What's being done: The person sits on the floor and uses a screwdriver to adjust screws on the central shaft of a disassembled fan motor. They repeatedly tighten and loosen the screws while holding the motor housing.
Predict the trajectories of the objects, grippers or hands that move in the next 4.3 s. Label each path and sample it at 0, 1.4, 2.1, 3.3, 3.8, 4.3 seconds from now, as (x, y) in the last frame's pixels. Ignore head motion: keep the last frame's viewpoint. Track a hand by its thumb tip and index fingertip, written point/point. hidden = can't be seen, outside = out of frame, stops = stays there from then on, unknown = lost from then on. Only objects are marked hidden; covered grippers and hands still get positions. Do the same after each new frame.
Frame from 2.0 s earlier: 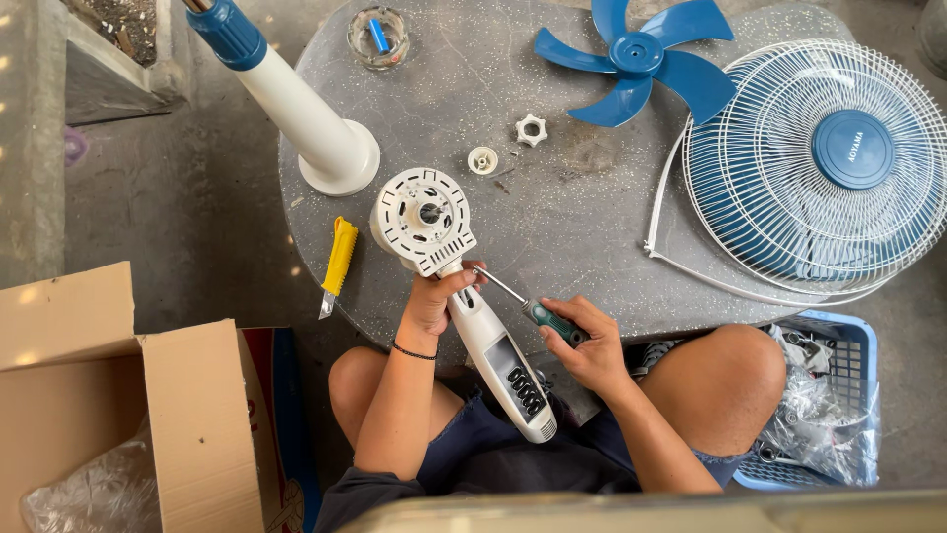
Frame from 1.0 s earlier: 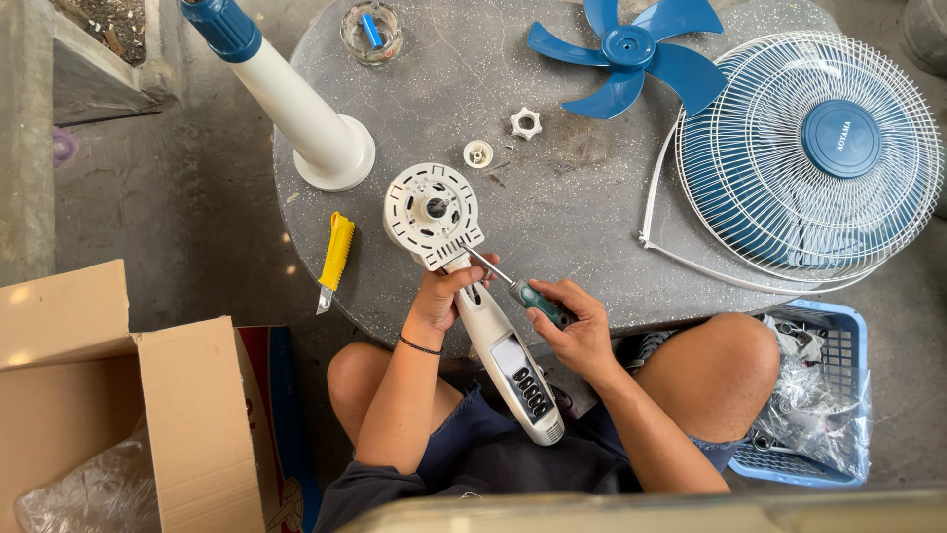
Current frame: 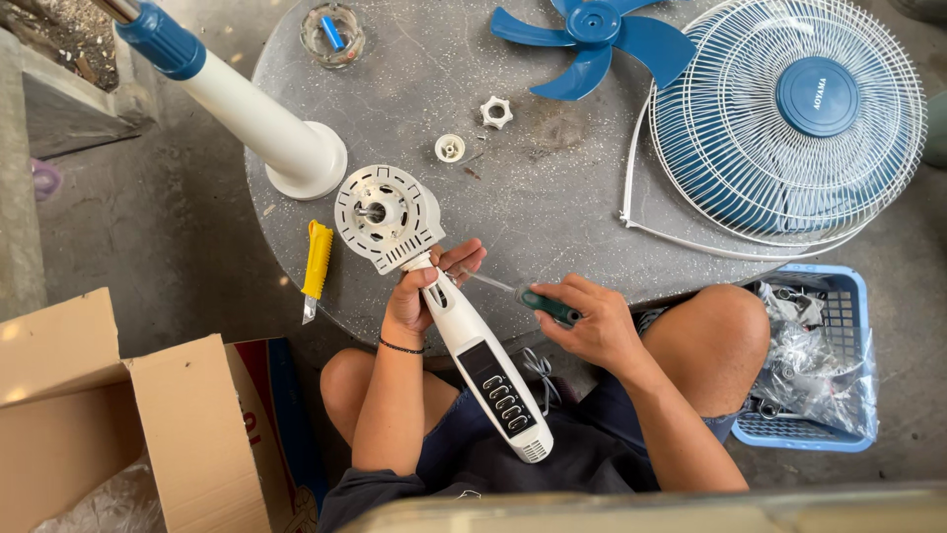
white fan motor with control panel: (438, 293) (420, 275) (425, 275) (428, 275) (445, 280) (454, 287)
green-handled screwdriver: (527, 298) (547, 293) (551, 281) (549, 284) (524, 288) (519, 294)
left hand: (435, 274)/(435, 266) (414, 252)/(406, 242) (420, 253)/(411, 243) (424, 253)/(418, 243) (449, 259)/(444, 230) (458, 266)/(456, 245)
right hand: (541, 316)/(537, 288) (551, 309)/(554, 284) (557, 298)/(560, 275) (555, 302)/(556, 277) (540, 310)/(537, 282) (533, 316)/(528, 287)

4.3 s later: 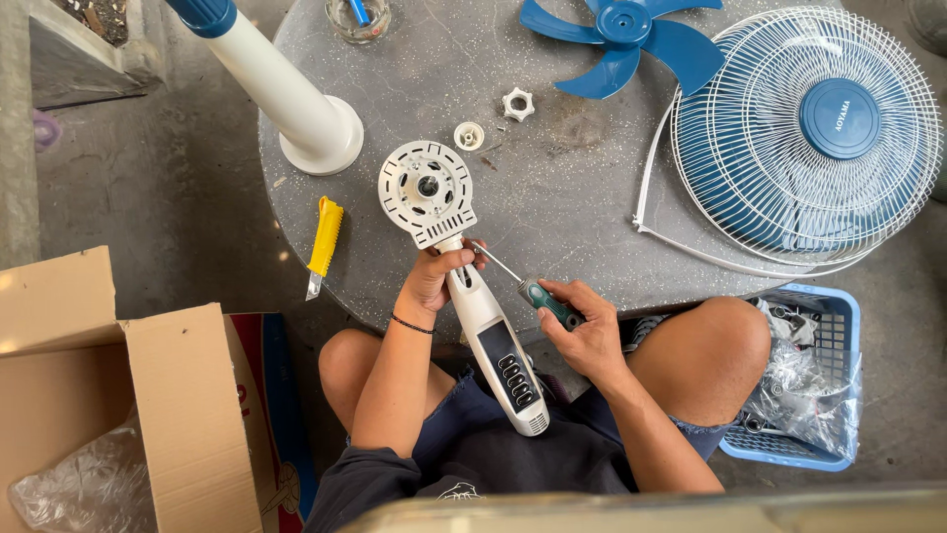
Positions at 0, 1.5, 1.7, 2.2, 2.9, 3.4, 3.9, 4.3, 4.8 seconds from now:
green-handled screwdriver: (530, 290) (546, 289) (543, 291) (558, 288) (534, 271) (496, 254) (497, 250) (495, 246) (496, 227)
left hand: (469, 256)/(469, 235) (473, 267)/(473, 240) (479, 270)/(478, 244) (464, 258)/(470, 228) (464, 264)/(473, 236) (476, 268)/(485, 242) (481, 266)/(488, 239) stops
right hand: (542, 313)/(540, 284) (579, 311)/(557, 286) (574, 310)/(553, 286) (581, 313)/(574, 282) (577, 303)/(568, 272) (532, 283)/(515, 251) (532, 282)/(515, 244) (528, 279)/(513, 242) (533, 263)/(547, 227)

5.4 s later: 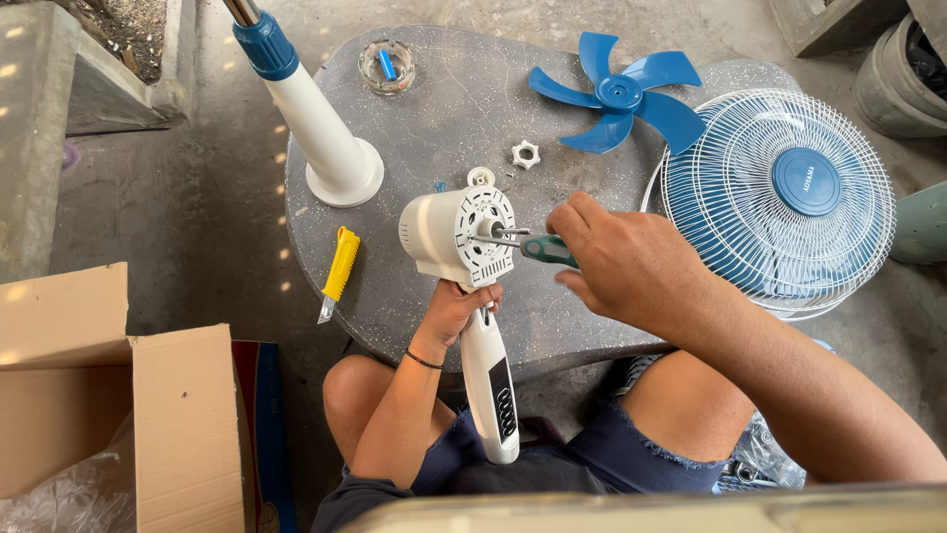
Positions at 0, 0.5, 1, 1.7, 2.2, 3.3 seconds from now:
right hand: (557, 282)/(571, 238) (557, 266)/(576, 236) (551, 269)/(578, 238) (569, 266)/(577, 220) (569, 253)/(576, 225) (559, 266)/(579, 237)

